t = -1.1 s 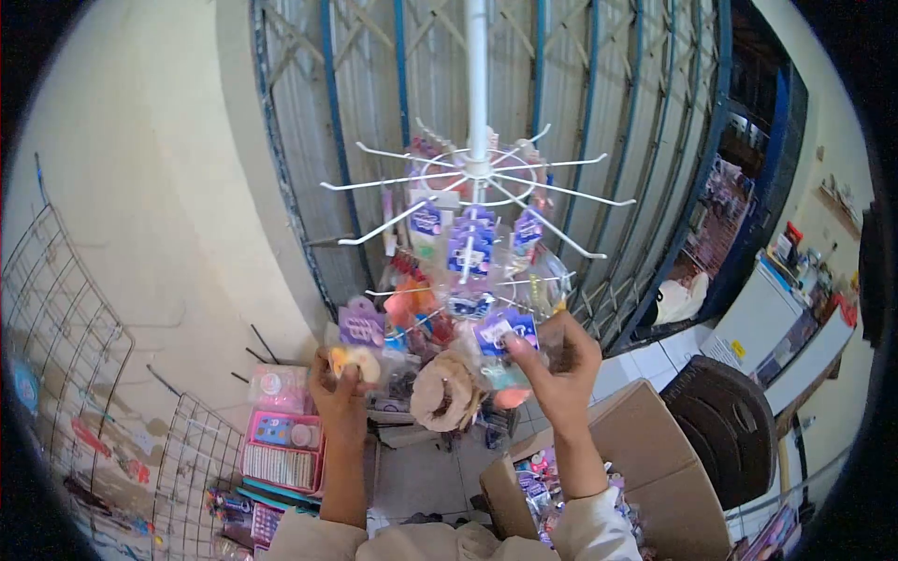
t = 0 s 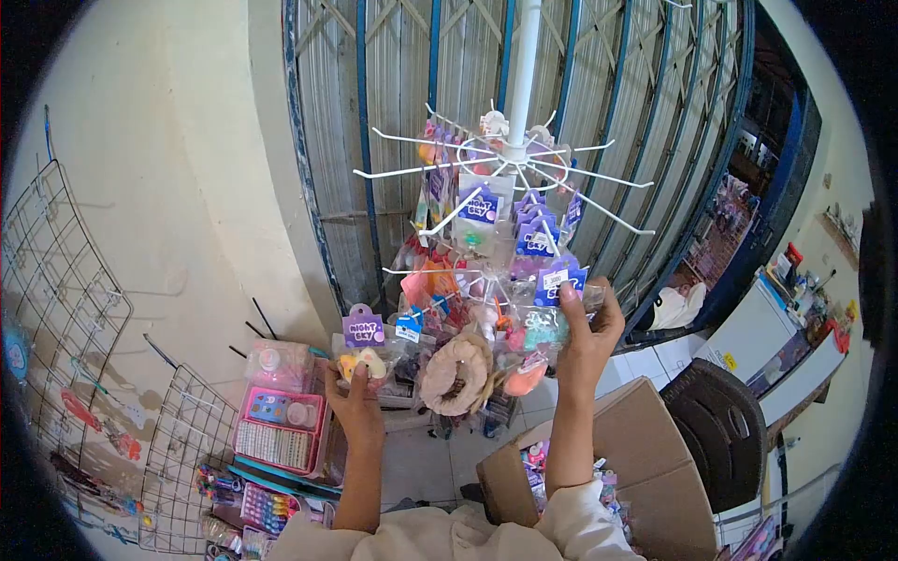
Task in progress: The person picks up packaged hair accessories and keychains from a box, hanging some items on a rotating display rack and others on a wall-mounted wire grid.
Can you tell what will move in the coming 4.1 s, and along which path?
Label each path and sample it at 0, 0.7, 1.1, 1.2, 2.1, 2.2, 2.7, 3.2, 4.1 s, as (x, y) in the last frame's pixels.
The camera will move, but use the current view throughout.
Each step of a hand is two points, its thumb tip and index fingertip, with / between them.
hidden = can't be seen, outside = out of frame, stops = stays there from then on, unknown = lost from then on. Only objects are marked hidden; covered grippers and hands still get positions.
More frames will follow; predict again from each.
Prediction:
yellow and cream hair accessory pack with purple label: (362, 351) (362, 353) (383, 360) (396, 362) (377, 261) (371, 259) (389, 256) (419, 231) (407, 212)
teal hair accessory pack with purple label: (554, 304) (580, 274) (590, 182) stops
left hand: (360, 367)/(344, 353) (362, 369)/(345, 356) (378, 377)/(363, 372) (392, 379)/(377, 373) (362, 280)/(360, 270) (355, 280)/(356, 273) (369, 275)/(378, 268) (397, 256)/(412, 250) (631, 462)/(634, 452)
right hand: (567, 288)/(572, 301) (595, 259)/(593, 263) (637, 253)/(666, 248) (622, 291)/(655, 276) (411, 296)/(414, 257) (385, 284)/(391, 240) (391, 284)/(416, 234) (426, 261)/(453, 219) (633, 487)/(635, 479)

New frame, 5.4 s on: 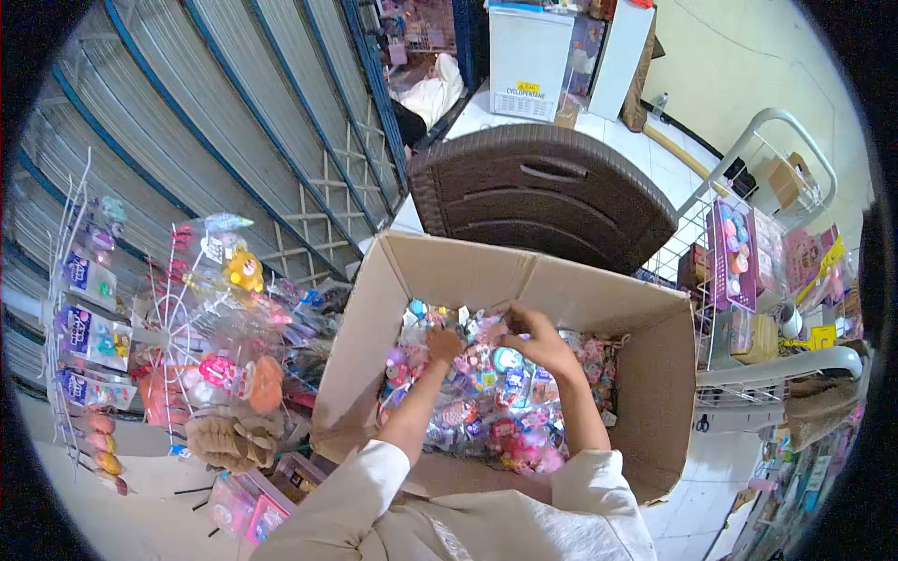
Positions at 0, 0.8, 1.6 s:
pink strap keychain: (490, 331) (475, 364) outside
keychain with yellow-orange charm: hidden (399, 336) outside
left hand: (466, 340)/(453, 334) (407, 322)/(393, 316) outside
right hand: (504, 341)/(495, 317) (505, 362)/(489, 334) unknown

